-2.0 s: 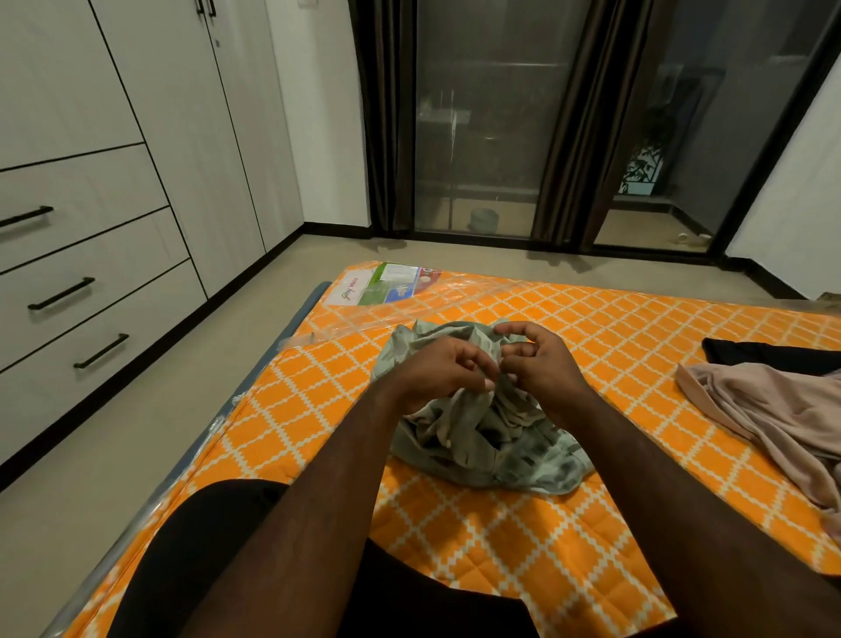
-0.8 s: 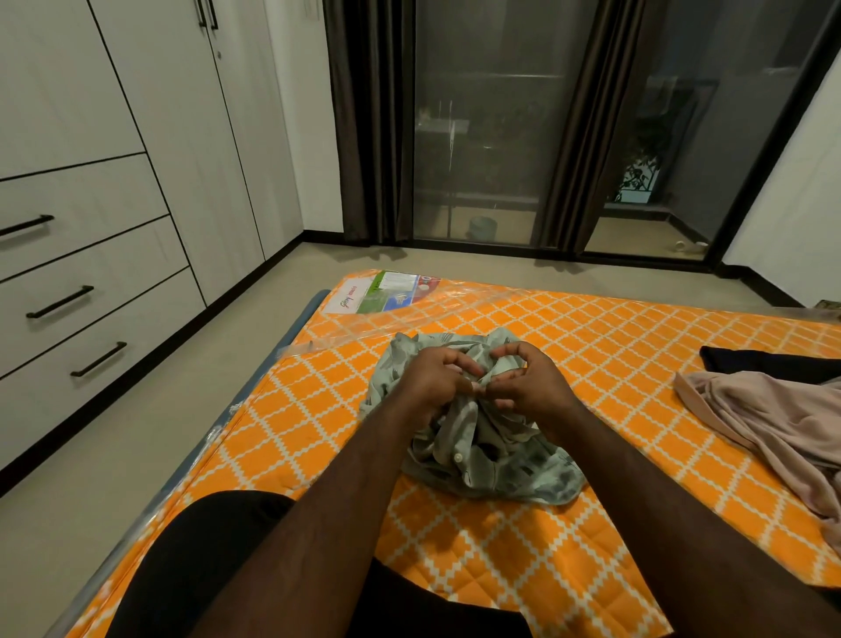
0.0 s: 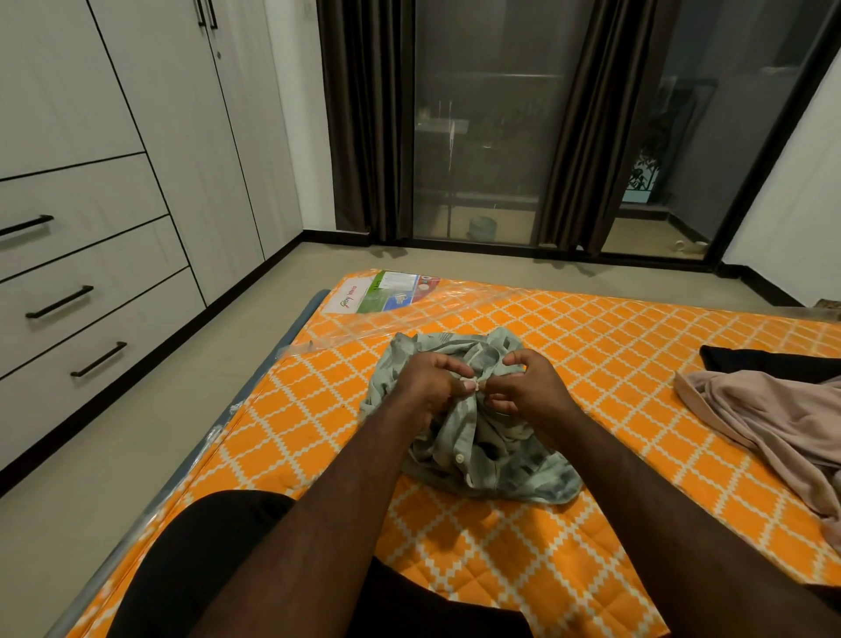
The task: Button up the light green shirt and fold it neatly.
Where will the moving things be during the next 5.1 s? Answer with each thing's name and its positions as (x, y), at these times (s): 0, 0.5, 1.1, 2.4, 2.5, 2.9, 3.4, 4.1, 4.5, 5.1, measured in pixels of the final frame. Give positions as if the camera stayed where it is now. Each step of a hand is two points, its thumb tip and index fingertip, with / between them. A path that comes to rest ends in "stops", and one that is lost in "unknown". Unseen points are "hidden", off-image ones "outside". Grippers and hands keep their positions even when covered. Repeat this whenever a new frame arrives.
left hand: (475, 388)/(472, 378) (479, 389)/(471, 379) (479, 384)/(488, 391) (487, 375)/(480, 370) (484, 368)/(481, 371) (464, 365)/(474, 371) (453, 342)/(442, 351) (480, 413)/(466, 415) (484, 398)/(464, 399) (467, 413)/(466, 422)
right hand: (481, 387)/(497, 362) (483, 387)/(496, 365) (488, 382)/(504, 367) (493, 374)/(495, 365) (490, 374)/(499, 364) (493, 369)/(501, 362) (505, 400)/(503, 399) (493, 411)/(493, 406) (496, 406)/(497, 395) (494, 410)/(496, 401)

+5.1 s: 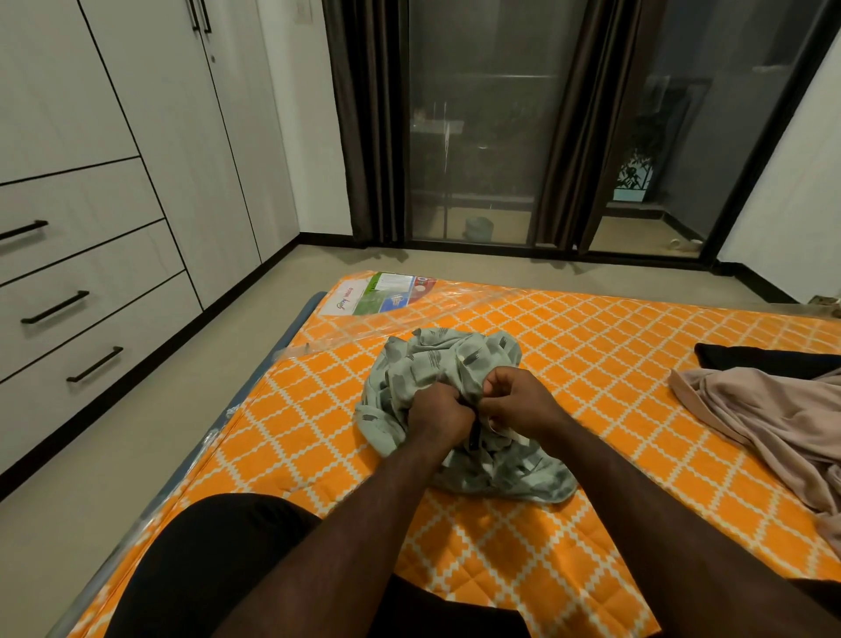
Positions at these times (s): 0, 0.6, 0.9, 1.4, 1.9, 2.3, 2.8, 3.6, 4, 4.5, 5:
left hand: (462, 413)/(461, 423) (474, 391)/(451, 387) (472, 405)/(459, 405) (478, 406)/(476, 399) (473, 406)/(477, 398) (464, 410)/(469, 402) (473, 411)/(467, 395) (462, 424)/(468, 378) (462, 407)/(486, 363) (482, 389)/(473, 381) (472, 381)/(477, 377)
right hand: (488, 410)/(490, 401) (496, 386)/(501, 391) (492, 388)/(498, 394) (491, 392)/(494, 391) (494, 390)/(506, 381) (487, 401)/(497, 382) (489, 404)/(491, 387) (472, 422)/(475, 399) (483, 412)/(474, 392) (486, 392)/(503, 372) (494, 388)/(511, 376)

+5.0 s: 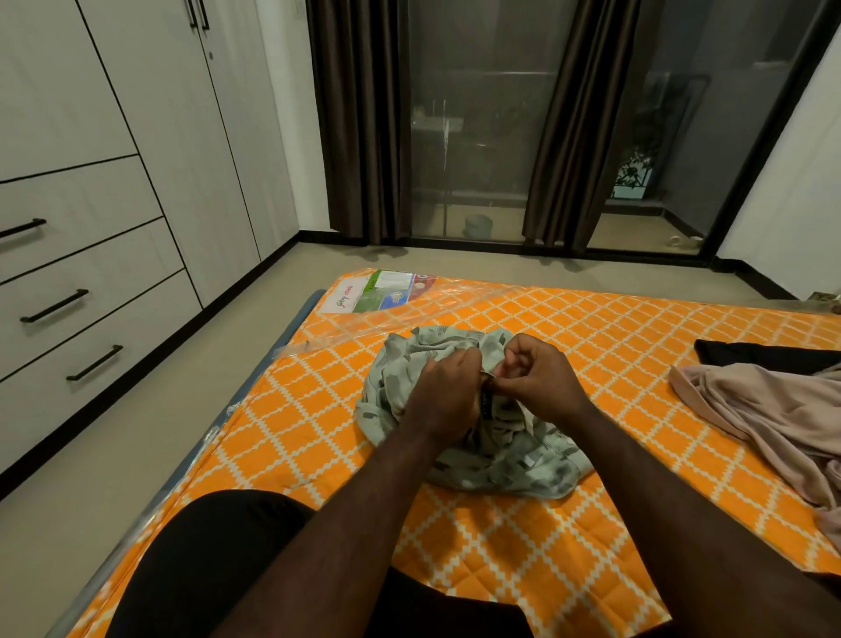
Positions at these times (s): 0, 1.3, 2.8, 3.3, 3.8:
light green patterned shirt: (481, 428) (480, 441) (474, 451) (473, 458) (480, 465)
left hand: (473, 378)/(477, 373) (499, 365)/(502, 377) (447, 375)/(434, 345) (447, 390)/(454, 361) (486, 425)/(481, 407)
right hand: (495, 384)/(511, 373) (487, 378)/(485, 375) (496, 411)/(498, 387) (492, 459)/(520, 462) (501, 352)/(510, 353)

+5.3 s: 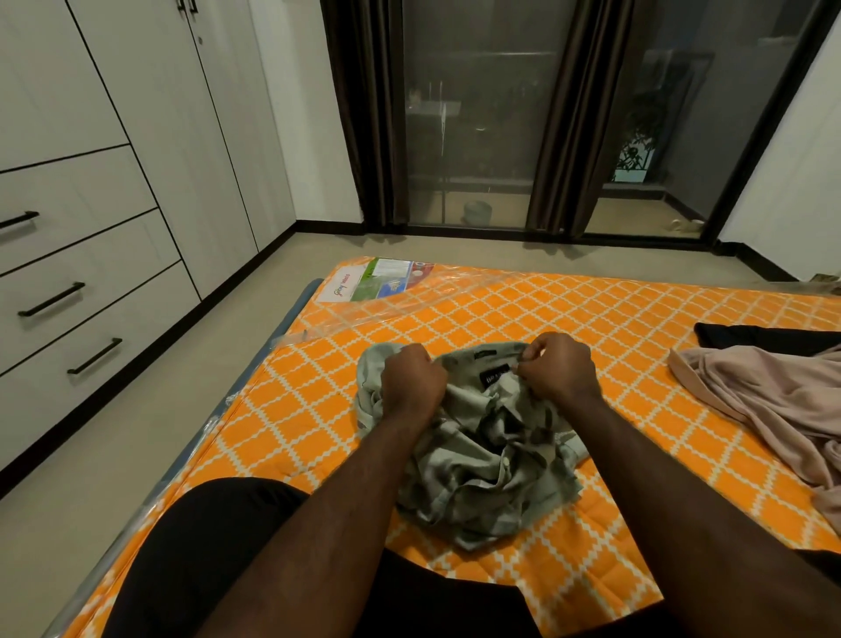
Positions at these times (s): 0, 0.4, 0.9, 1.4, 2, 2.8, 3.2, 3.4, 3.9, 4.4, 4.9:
left hand: (430, 362)/(426, 372) (422, 322)/(416, 330) (439, 320)/(440, 348) (419, 367)/(409, 349) (428, 381)/(441, 344) (420, 389)/(418, 391) (433, 405)/(431, 388) (436, 393)/(431, 391) (402, 362)/(405, 360) (413, 364)/(410, 367) (435, 385)/(440, 378)
right hand: (530, 367)/(531, 365) (537, 356)/(524, 357) (546, 338)/(548, 351) (545, 326)/(542, 354) (550, 316)/(531, 358) (520, 363)/(547, 382) (519, 401)/(540, 410) (536, 383)/(544, 395) (556, 328)/(554, 327) (545, 354)/(528, 350) (520, 373)/(496, 363)

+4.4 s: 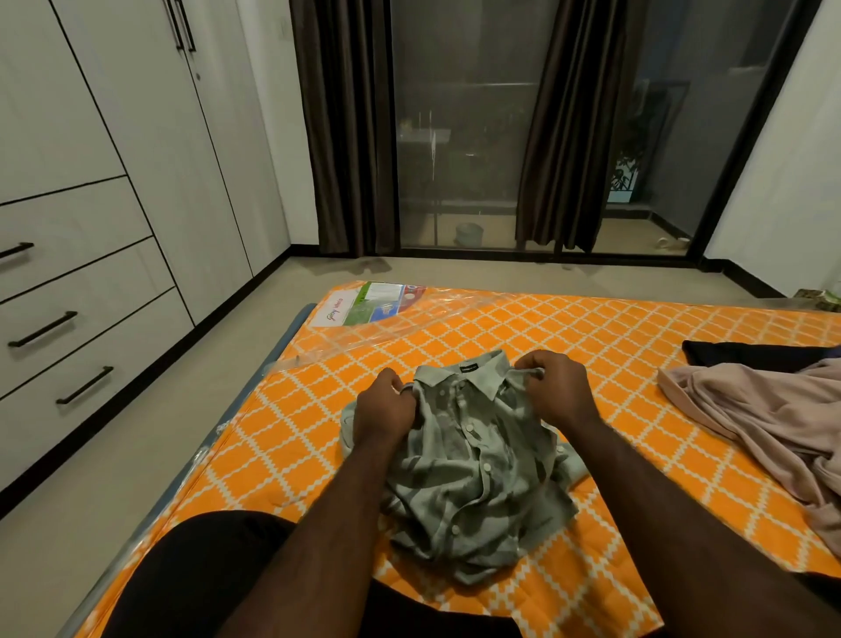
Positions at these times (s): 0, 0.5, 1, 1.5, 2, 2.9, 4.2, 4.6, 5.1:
light green patterned shirt: (467, 464) (467, 475) (467, 475) (469, 465) (459, 399) (496, 197) (496, 135) (500, 169) (505, 77)
left hand: (404, 389)/(401, 393) (426, 411)/(431, 403) (406, 411)/(413, 402) (402, 358)/(391, 345) (355, 252)/(376, 248) outside outside (353, 49)/(358, 40) outside
right hand: (534, 377)/(517, 373) (510, 396)/(486, 387) (513, 400)/(490, 388) (533, 401)/(508, 395) (552, 254)/(540, 248) outside outside (670, 22)/(668, 10) outside

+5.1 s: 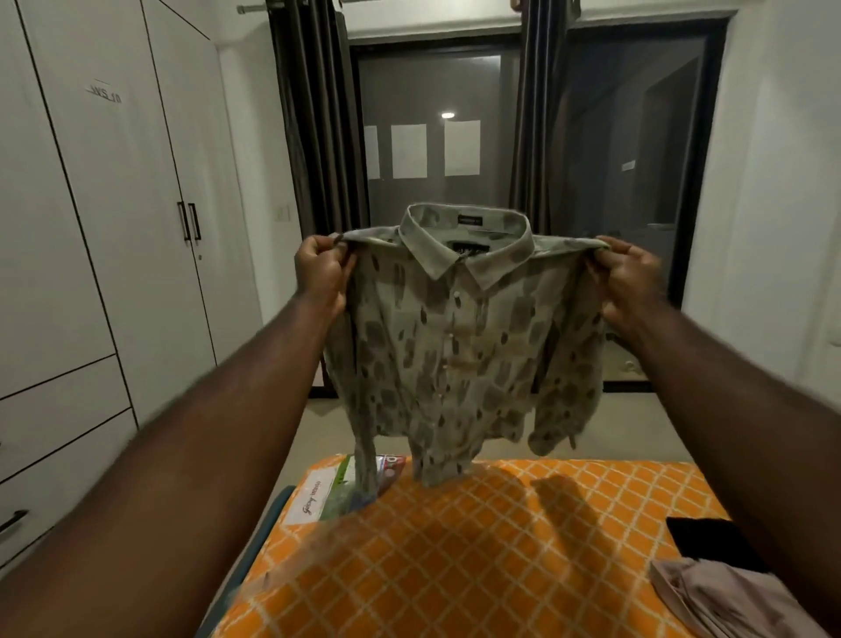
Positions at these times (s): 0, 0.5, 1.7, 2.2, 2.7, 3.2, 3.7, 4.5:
light green patterned shirt: (456, 342) (448, 556) (450, 630) outside outside (469, 625) (463, 619) (450, 609)
left hand: (347, 250)/(342, 244) (337, 620)/(328, 633) outside outside outside outside outside outside
right hand: (595, 252)/(593, 241) outside outside outside outside outside (592, 628)/outside (601, 584)/(586, 581)

